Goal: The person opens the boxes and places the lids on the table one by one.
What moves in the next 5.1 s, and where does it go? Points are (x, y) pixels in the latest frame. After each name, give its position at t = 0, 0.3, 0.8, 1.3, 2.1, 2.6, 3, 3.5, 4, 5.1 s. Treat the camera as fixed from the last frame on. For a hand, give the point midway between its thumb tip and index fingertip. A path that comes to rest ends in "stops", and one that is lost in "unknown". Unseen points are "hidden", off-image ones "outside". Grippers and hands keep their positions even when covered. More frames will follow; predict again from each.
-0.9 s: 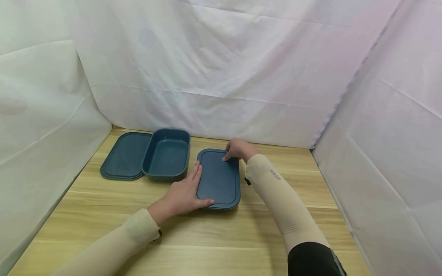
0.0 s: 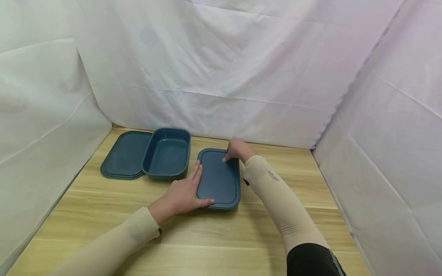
right hand: (225, 157) (226, 157) (226, 159) (226, 159) (226, 158) (226, 156) (225, 157) (231, 149) (234, 152) (236, 153)

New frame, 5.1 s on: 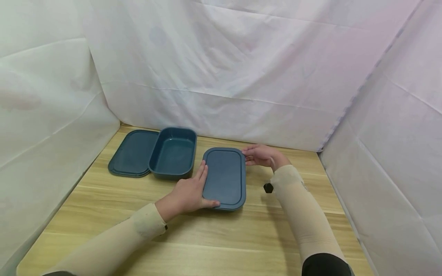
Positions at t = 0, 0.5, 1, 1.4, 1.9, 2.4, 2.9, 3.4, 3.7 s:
dark teal plastic box lid: (224, 177) (225, 177) (225, 177) (225, 177) (224, 175) (227, 170) (237, 167) (243, 167) (250, 166)
right hand: (241, 154) (242, 154) (243, 155) (242, 155) (242, 154) (248, 151) (259, 150) (266, 149) (274, 147)

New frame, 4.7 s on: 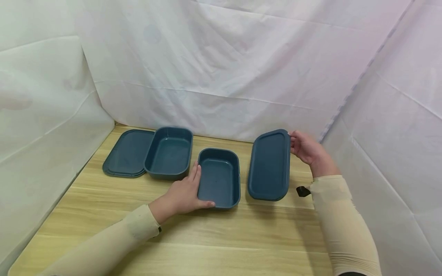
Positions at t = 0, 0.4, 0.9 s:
dark teal plastic box lid: (270, 165) (278, 164) (281, 164)

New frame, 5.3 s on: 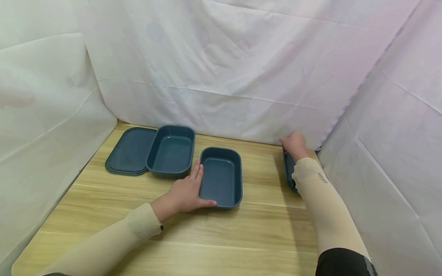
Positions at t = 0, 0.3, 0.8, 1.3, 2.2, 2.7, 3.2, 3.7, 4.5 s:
right hand: (287, 142) (286, 142) (284, 143) (284, 143) (283, 145) (281, 146) (280, 149) (279, 150) (276, 151)

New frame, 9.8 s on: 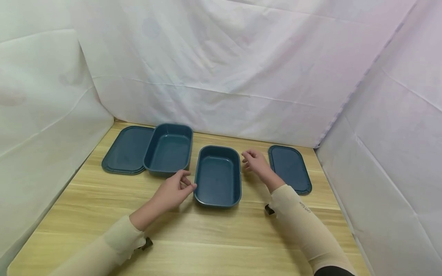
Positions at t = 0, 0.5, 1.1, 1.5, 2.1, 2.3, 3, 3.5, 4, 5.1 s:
dark teal plastic box: (218, 176) (218, 176) (218, 176) (218, 177) (218, 176) (218, 176) (219, 175) (222, 173) (226, 170) (233, 166)
left hand: (193, 180) (194, 182) (195, 183) (197, 182) (196, 181) (196, 181) (197, 179) (199, 175) (202, 172) (210, 168)
right hand: (244, 154) (239, 151) (236, 150) (235, 151) (235, 151) (235, 151) (237, 152) (241, 151) (244, 150) (252, 146)

